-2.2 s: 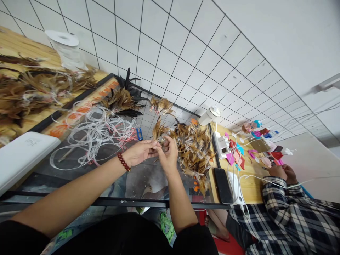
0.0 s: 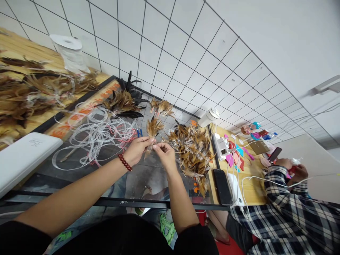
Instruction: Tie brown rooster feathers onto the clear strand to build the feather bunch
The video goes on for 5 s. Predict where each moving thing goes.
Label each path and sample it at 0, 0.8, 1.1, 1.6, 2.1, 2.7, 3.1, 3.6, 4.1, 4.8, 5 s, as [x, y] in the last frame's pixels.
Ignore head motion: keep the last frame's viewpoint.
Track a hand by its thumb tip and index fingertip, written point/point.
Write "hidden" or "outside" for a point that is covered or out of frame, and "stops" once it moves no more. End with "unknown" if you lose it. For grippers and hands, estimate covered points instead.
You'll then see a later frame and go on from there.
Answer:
brown feather bunch on clear strand: [154, 130] [161, 138] [161, 138] [160, 135] [165, 144] [164, 144] [158, 137] [158, 139] [160, 143] [157, 148] [156, 148]
left hand: [157, 140]/[155, 141] [161, 148]/[157, 151] [159, 148]/[156, 152] [158, 146]/[158, 146] [164, 155]/[161, 160] [161, 156]/[160, 158] [158, 146]/[157, 145] [155, 151]/[150, 155] [160, 146]/[160, 143] [160, 143]/[159, 147] [159, 141]/[158, 145]
right hand: [153, 146]/[155, 146] [162, 146]/[160, 144] [163, 145]/[162, 143] [157, 147]/[164, 137] [159, 147]/[160, 150] [158, 148]/[159, 150] [156, 149]/[164, 135] [156, 153]/[148, 143] [162, 144]/[158, 149] [155, 144]/[153, 152] [157, 144]/[156, 148]

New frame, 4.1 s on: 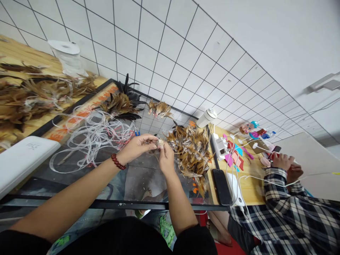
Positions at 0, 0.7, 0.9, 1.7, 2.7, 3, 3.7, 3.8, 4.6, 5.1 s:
brown feather bunch on clear strand: [158, 144] [156, 149] [154, 149] [154, 148] [156, 149] [158, 175] [158, 166] [153, 151] [149, 146] [144, 149]
left hand: [158, 147]/[158, 145] [158, 144]/[158, 148] [157, 142]/[156, 146] [158, 146]/[156, 151] [160, 149]/[157, 157] [163, 178]/[161, 181] [160, 165]/[160, 170] [156, 153]/[156, 159] [154, 140]/[154, 146] [151, 138]/[150, 141]
right hand: [160, 145]/[157, 150] [153, 145]/[151, 153] [155, 146]/[154, 149] [157, 148]/[153, 138] [160, 139]/[157, 141] [131, 152]/[131, 155] [160, 137]/[158, 138] [163, 137]/[161, 138] [158, 140]/[159, 140] [154, 142]/[153, 144]

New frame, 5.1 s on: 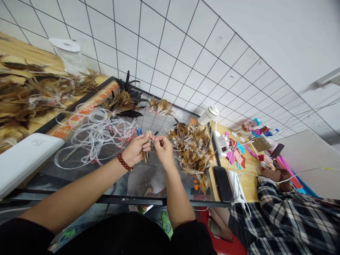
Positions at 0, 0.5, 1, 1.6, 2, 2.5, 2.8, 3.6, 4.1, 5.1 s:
brown feather bunch on clear strand: [147, 146] [148, 139] [165, 187] [153, 145] [145, 142] [146, 144] [147, 140] [153, 154] [151, 145] [152, 145]
left hand: [153, 135]/[152, 138] [153, 137]/[154, 142] [167, 184]/[170, 188] [153, 144]/[157, 147] [153, 133]/[151, 139] [154, 133]/[152, 139] [154, 135]/[152, 141] [161, 152]/[157, 158] [152, 141]/[152, 147] [156, 138]/[155, 142]
right hand: [156, 140]/[155, 141] [169, 134]/[167, 137] [133, 151]/[130, 151] [162, 139]/[161, 142] [169, 140]/[168, 143] [164, 139]/[163, 133] [155, 141]/[153, 145] [160, 142]/[157, 147] [155, 146]/[153, 149] [158, 141]/[155, 141]

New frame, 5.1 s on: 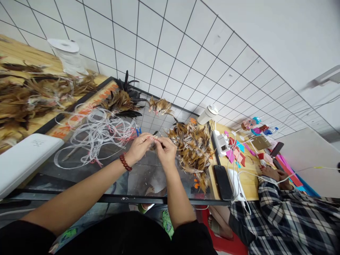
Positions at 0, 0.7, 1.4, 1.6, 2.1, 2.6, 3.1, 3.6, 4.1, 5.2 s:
brown feather bunch on clear strand: [151, 145] [146, 149] [154, 150] [153, 149] [151, 149] [147, 151] [149, 148] [150, 139] [150, 143] [157, 144]
left hand: [155, 138]/[154, 141] [154, 139]/[150, 142] [160, 150]/[158, 154] [156, 148]/[153, 154] [155, 145]/[151, 150] [155, 141]/[155, 145] [157, 141]/[156, 144] [155, 142]/[158, 142] [153, 138]/[156, 138] [155, 140]/[157, 142]
right hand: [157, 140]/[154, 141] [159, 140]/[158, 143] [156, 144]/[157, 147] [160, 140]/[159, 143] [156, 143]/[154, 141] [159, 143]/[157, 146] [160, 142]/[156, 138] [158, 141]/[156, 140] [156, 142]/[153, 141] [161, 138]/[161, 140]

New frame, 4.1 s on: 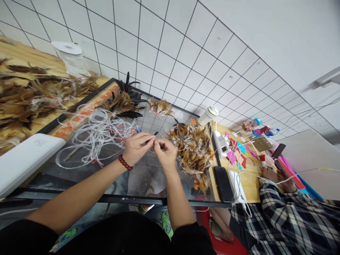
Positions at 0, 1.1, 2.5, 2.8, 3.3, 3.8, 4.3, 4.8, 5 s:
brown feather bunch on clear strand: [150, 143] [157, 145] [150, 135] [150, 133] [153, 136] [151, 136] [156, 145] [154, 148] [154, 147]
left hand: [153, 139]/[156, 139] [155, 140]/[157, 143] [157, 141]/[154, 141] [156, 143]/[156, 143] [158, 140]/[154, 142] [158, 141]/[154, 142] stops
right hand: [156, 142]/[153, 142] [161, 139]/[161, 141] [159, 142]/[157, 144] [160, 141]/[158, 142] [158, 140]/[156, 142] [161, 141]/[159, 144] [163, 140]/[160, 143] [161, 142]/[158, 144] [160, 142]/[158, 144]

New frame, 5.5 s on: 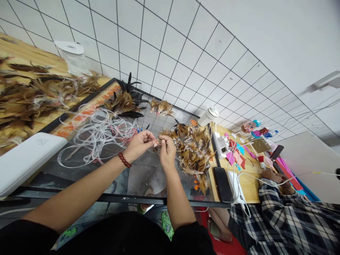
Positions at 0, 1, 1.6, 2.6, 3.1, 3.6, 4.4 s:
brown feather bunch on clear strand: [161, 140] [159, 145] [159, 144] [164, 107] stops
left hand: [158, 143]/[153, 139] [156, 144]/[151, 137] [156, 141]/[156, 139] [154, 145]/[160, 140] [156, 149]/[163, 149] [166, 177]/[174, 180] [139, 124]/[137, 122]
right hand: [164, 140]/[159, 140] [161, 143]/[159, 144] [164, 140]/[162, 141] [166, 111]/[166, 109] [166, 127]/[168, 120] [167, 141]/[165, 139] [152, 128]/[146, 124]

